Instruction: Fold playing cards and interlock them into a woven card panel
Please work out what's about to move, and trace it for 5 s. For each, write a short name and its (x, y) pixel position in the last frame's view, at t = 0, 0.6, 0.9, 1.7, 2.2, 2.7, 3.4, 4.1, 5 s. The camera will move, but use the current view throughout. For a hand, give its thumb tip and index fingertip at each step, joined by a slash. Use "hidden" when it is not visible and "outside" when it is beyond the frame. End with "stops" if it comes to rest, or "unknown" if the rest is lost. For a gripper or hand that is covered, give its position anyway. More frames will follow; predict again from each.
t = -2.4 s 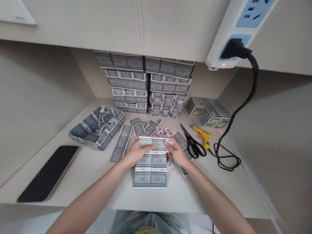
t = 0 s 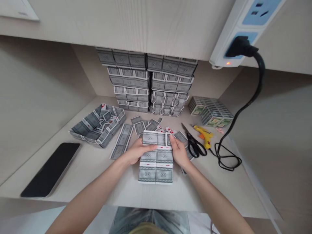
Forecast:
woven playing card panel: (156, 157) (154, 153) (146, 141) (144, 140) (144, 141) (145, 142) (145, 142) (146, 141) (150, 140)
king of clubs card: hidden hidden (166, 157) (171, 136) (168, 141) (167, 142) (167, 143) hidden (169, 140)
left hand: (158, 147)/(159, 141) (156, 145)/(155, 139) (147, 135)/(145, 131) (144, 133)/(144, 129) (145, 133)/(143, 130) (146, 134)/(145, 130) (146, 134)/(144, 129) (147, 133)/(145, 129) (154, 140)/(152, 133)
right hand: (171, 138)/(166, 144) (172, 137)/(168, 141) (169, 142)/(168, 142) (175, 136)/(175, 138) (169, 141)/(170, 142) unknown

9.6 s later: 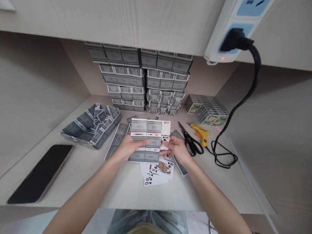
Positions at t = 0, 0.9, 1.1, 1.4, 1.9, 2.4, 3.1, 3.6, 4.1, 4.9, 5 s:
woven playing card panel: (147, 140) (137, 133) (134, 131) (135, 130) (140, 134) (142, 120) (142, 122) (145, 124) (145, 125) (147, 127) (148, 127)
king of clubs card: (165, 140) (155, 128) (151, 125) (152, 124) (159, 132) (161, 117) (160, 122) (163, 127) (163, 127) (165, 128) (166, 128)
queen of clubs card: (164, 167) (162, 165) (163, 150) (164, 142) (164, 151) (167, 135) (164, 140) (165, 142) stops
left hand: (150, 142)/(149, 134) (140, 132)/(138, 125) (138, 130)/(135, 124) (137, 131)/(136, 124) (140, 135)/(141, 128) (138, 135)/(141, 126) (143, 137)/(141, 130) (145, 139)/(142, 133) (146, 140)/(143, 134) (148, 142)/(145, 135) (148, 142)/(145, 135)
right hand: (163, 142)/(167, 143) (161, 170)/(163, 159) (161, 150)/(165, 151) (164, 142)/(164, 145) (160, 147)/(158, 148) (166, 140)/(166, 138) (168, 139)/(167, 142) (167, 141)/(167, 144) (166, 141)/(165, 143) (164, 142)/(164, 145) (164, 142)/(165, 145)

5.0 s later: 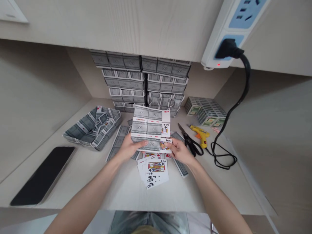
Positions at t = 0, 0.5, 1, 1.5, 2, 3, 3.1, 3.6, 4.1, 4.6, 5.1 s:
woven playing card panel: (148, 129) (150, 129) (147, 127) (148, 129) (149, 130) (148, 128) (148, 128) (147, 128) (146, 127) (152, 123) (146, 140)
king of clubs card: (166, 129) (168, 131) (166, 127) (167, 129) (167, 131) (167, 126) (167, 126) (166, 127) (165, 125) (165, 138) (147, 157)
queen of clubs card: (166, 145) (167, 146) (166, 143) (167, 144) (167, 145) (167, 143) (167, 142) (166, 143) (166, 141) (154, 148) (131, 157)
jack of clubs card: (157, 166) (157, 166) (157, 166) (157, 166) (157, 166) (157, 166) (157, 166) (157, 166) (157, 167) (163, 153) (180, 127)
left hand: (149, 143)/(146, 137) (150, 144)/(148, 137) (148, 142)/(146, 136) (149, 143)/(148, 138) (151, 145)/(149, 140) (149, 142)/(147, 136) (149, 142)/(146, 137) (148, 142)/(146, 136) (146, 141)/(144, 134) (135, 131)/(135, 127) (136, 129)/(136, 129)
right hand: (164, 144)/(165, 147) (165, 145)/(161, 145) (166, 142)/(167, 148) (165, 142)/(164, 144) (163, 145)/(161, 146) (166, 142)/(167, 149) (166, 142)/(167, 150) (166, 142)/(166, 150) (161, 175)/(161, 159) (160, 151)/(162, 148) (182, 130)/(181, 131)

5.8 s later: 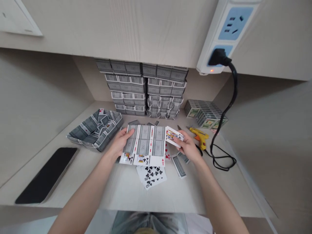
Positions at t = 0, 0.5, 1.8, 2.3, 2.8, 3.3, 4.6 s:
woven playing card panel: (144, 143) (143, 144) (145, 147) (146, 149) (146, 147) (145, 147) (141, 152)
king of clubs card: (142, 159) (141, 160) (143, 163) (143, 166) (144, 164) (144, 163) (140, 167)
queen of clubs card: (127, 158) (126, 158) (128, 162) (128, 163) (129, 162) (129, 162) (125, 168)
jack of clubs card: (174, 136) (173, 139) (174, 141) (174, 142) (173, 141) (172, 141) (165, 142)
left hand: (135, 131)/(136, 131) (135, 132)/(136, 131) (141, 141)/(141, 138) (143, 143)/(141, 139) (142, 141)/(141, 139) (143, 142)/(141, 139) (147, 142)/(150, 138)
right hand: (174, 138)/(175, 137) (174, 140)/(175, 140) (173, 141)/(176, 139) (175, 143)/(177, 142) (172, 141)/(176, 141) (170, 140)/(174, 141) (165, 141)/(167, 139)

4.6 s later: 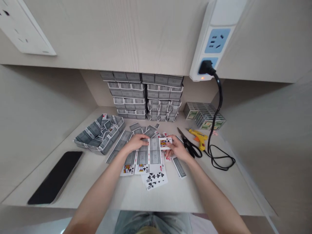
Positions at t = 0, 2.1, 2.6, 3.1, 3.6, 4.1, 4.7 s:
woven playing card panel: (143, 154) (142, 157) (138, 152) (138, 153) (139, 153) (139, 148) (140, 148)
king of clubs card: (142, 168) (141, 170) (136, 167) (135, 168) (138, 168) (139, 161) (140, 162)
jack of clubs card: (165, 143) hidden (156, 135) (157, 137) (159, 138) (153, 129) (154, 132)
ten of clubs card: (156, 177) (156, 177) (157, 175) (162, 150) (170, 142) (167, 144) (167, 143)
left hand: (148, 144)/(151, 140) (153, 144)/(152, 141) (145, 137)/(145, 134) (146, 139)/(146, 136) (148, 138)/(147, 136) (139, 131)/(142, 128) (143, 133)/(143, 133)

